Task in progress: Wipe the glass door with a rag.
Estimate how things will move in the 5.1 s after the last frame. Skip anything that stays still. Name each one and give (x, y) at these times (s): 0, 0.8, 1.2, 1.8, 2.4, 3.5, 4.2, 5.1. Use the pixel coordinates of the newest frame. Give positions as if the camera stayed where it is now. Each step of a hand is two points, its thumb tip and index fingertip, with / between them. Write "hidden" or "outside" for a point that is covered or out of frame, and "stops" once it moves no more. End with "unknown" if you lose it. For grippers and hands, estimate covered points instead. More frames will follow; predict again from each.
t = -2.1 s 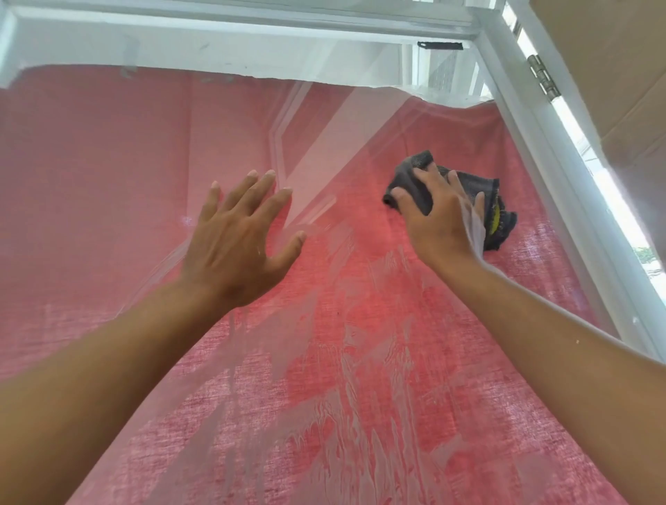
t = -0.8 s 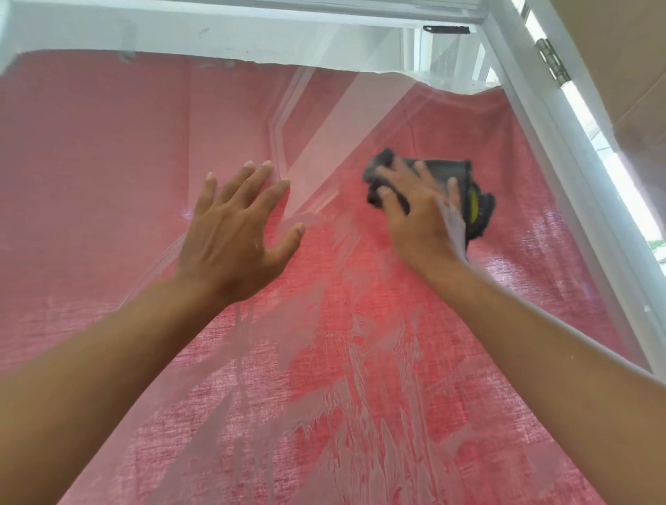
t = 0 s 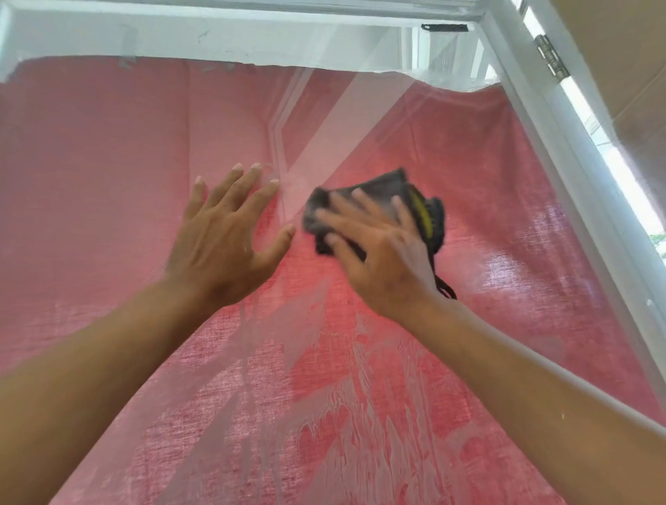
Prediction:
dark gray rag with yellow lining: (376, 216) (367, 192) (329, 185) (311, 168) (335, 169) (308, 194) (296, 215) (267, 241)
left hand: (290, 226)/(273, 181) (257, 218)/(241, 170) (249, 225)/(233, 172) (206, 229)/(190, 173) (193, 244)/(184, 189) (177, 281)/(159, 199) (176, 281)/(158, 200) (176, 284)/(159, 205)
right hand: (334, 232)/(320, 210) (325, 212)/(311, 194) (283, 195)/(269, 178) (258, 161)/(247, 147) (286, 147)/(282, 133) (255, 183)/(251, 163) (245, 219)/(238, 194) (225, 262)/(209, 242)

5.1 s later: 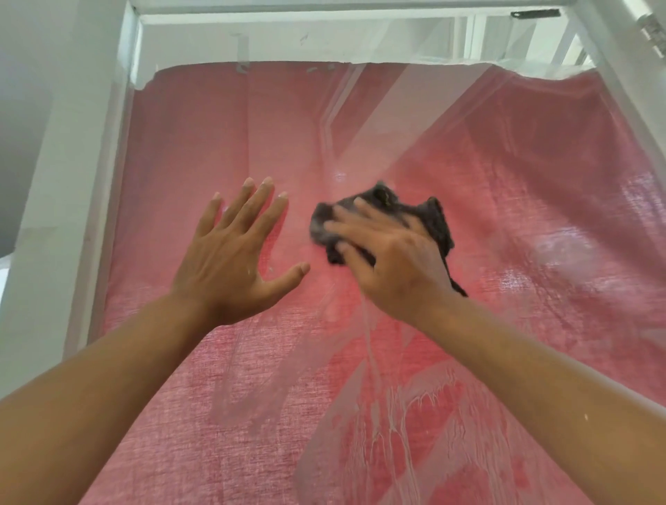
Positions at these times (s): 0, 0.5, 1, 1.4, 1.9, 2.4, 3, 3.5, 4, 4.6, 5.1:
dark gray rag with yellow lining: (382, 226) (408, 179) (365, 170) (384, 160) (355, 199) (522, 191) (476, 184) (530, 160) (511, 154) (430, 138) (419, 136)
left hand: (304, 262)/(281, 191) (302, 267)/(277, 195) (300, 267)/(274, 193) (291, 270)/(264, 199) (298, 265)/(271, 197) (380, 225)/(369, 181) (389, 222)/(382, 182) (390, 223)/(383, 182) (390, 223)/(382, 180) (357, 218)/(341, 170) (310, 216)/(291, 166)
right hand: (343, 244)/(326, 225) (361, 165)/(364, 143) (315, 183)/(317, 151) (339, 149)/(334, 135) (312, 216)/(299, 199) (482, 170)/(478, 151) (438, 192)/(421, 174) (495, 138)/(492, 121) (472, 131)/(464, 121) (396, 127)/(383, 115) (380, 118)/(373, 107)

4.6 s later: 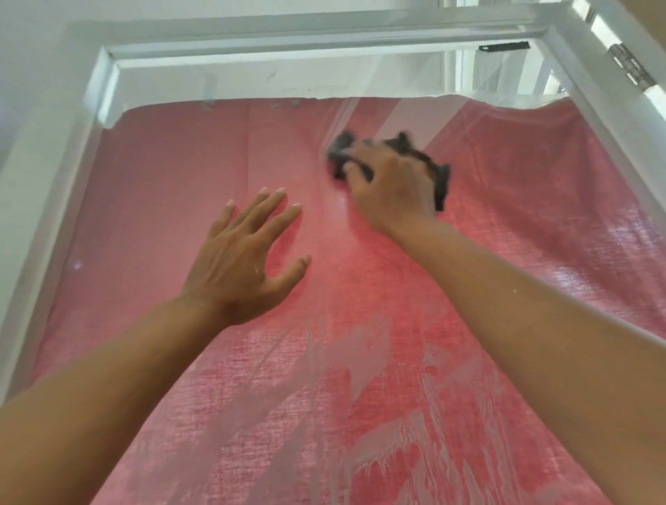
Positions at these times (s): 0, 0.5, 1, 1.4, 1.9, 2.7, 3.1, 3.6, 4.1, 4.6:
dark gray rag with yellow lining: (390, 169) (381, 167) (291, 170) (288, 199) (320, 242) (289, 210) (249, 209) (248, 251) (227, 339) (281, 312)
left hand: (307, 254)/(296, 202) (256, 253)/(243, 200) (226, 276)/(219, 217) (207, 278)/(209, 224) (181, 319)/(193, 263) (182, 322)/(191, 265) (169, 339)/(177, 282) (151, 364)/(153, 302) (144, 370)/(153, 302) (145, 370)/(153, 303)
right hand: (353, 158)/(342, 147) (337, 150)/(333, 138) (247, 179)/(231, 169) (247, 213)/(234, 195) (272, 248)/(267, 225) (240, 208)/(239, 187) (197, 217)/(189, 196) (201, 263)/(196, 240) (181, 378)/(167, 347) (226, 323)/(223, 291)

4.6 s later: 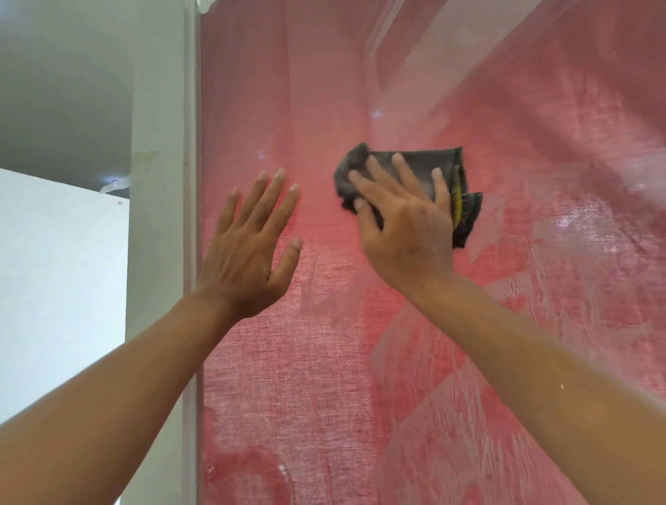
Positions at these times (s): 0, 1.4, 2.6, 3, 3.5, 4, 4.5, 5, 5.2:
dark gray rag with yellow lining: (408, 192) (395, 231) (358, 172) (327, 161) (321, 224) (428, 191) (457, 217) (481, 243) (601, 175)
left hand: (295, 238)/(291, 184) (288, 246)/(289, 197) (260, 239)/(253, 190) (261, 254)/(244, 207) (263, 263)/(247, 213) (319, 267)/(311, 216) (354, 248)/(348, 199) (410, 243)/(407, 195) (406, 246)/(405, 197)
right hand: (361, 200)/(351, 174) (353, 244)/(343, 221) (314, 173)/(310, 151) (282, 168)/(277, 145) (285, 244)/(275, 221) (388, 197)/(379, 171) (411, 223)/(404, 192) (442, 262)/(427, 235) (553, 158)/(553, 131)

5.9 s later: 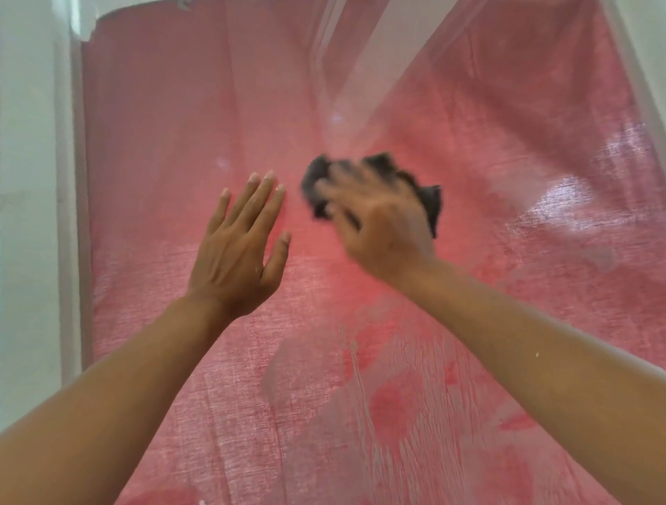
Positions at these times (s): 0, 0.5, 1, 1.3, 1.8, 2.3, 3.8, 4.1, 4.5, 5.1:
dark gray rag with yellow lining: (373, 193) (442, 176) (464, 186) (388, 218) (395, 182) (384, 194) (550, 204) (587, 215) (593, 223) (519, 254)
left hand: (282, 230)/(275, 184) (283, 231)/(275, 185) (282, 232)/(275, 187) (283, 233)/(276, 188) (282, 233)/(274, 189) (282, 233)/(274, 189) (403, 208)/(395, 162) (403, 208)/(395, 162) (403, 209)/(395, 163) (401, 213)/(394, 169)
right hand: (336, 204)/(323, 183) (401, 170)/(397, 143) (422, 167)/(424, 142) (347, 228)/(340, 206) (334, 183)/(363, 138) (349, 212)/(353, 188) (511, 184)/(523, 158) (557, 179)/(572, 160) (562, 193)/(579, 168) (480, 257)/(479, 225)

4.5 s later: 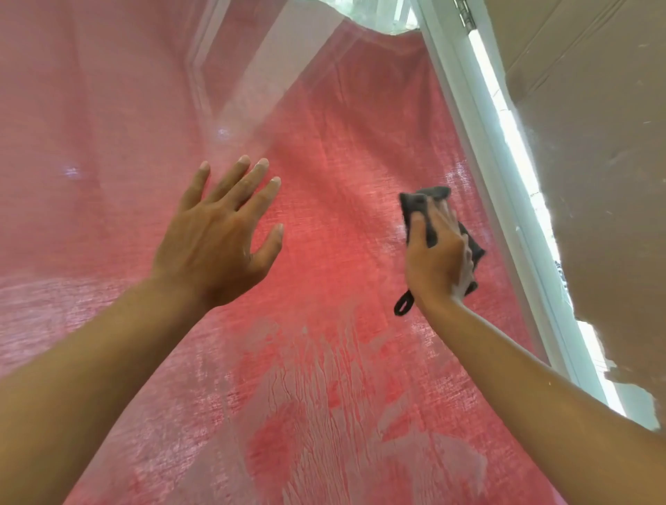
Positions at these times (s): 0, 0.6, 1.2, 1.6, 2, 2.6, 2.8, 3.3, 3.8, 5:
dark gray rag with yellow lining: (440, 237) (388, 267) (424, 258) (446, 258) (414, 275) (351, 310) (364, 283) (269, 332) (332, 317) (331, 323)
left hand: (278, 225)/(269, 176) (276, 229)/(268, 181) (277, 236)/(269, 189) (270, 253)/(266, 205) (259, 306)/(258, 252) (235, 327)/(238, 271) (203, 332)/(204, 269) (169, 337)/(178, 276) stops
right hand: (417, 211)/(427, 191) (355, 271)/(353, 240) (397, 240)/(407, 218) (420, 229)/(429, 211) (387, 241)/(398, 223) (315, 303)/(317, 271) (327, 261)/(339, 234) (227, 347)/(221, 311) (295, 310)/(304, 274) (289, 309)/(305, 277)

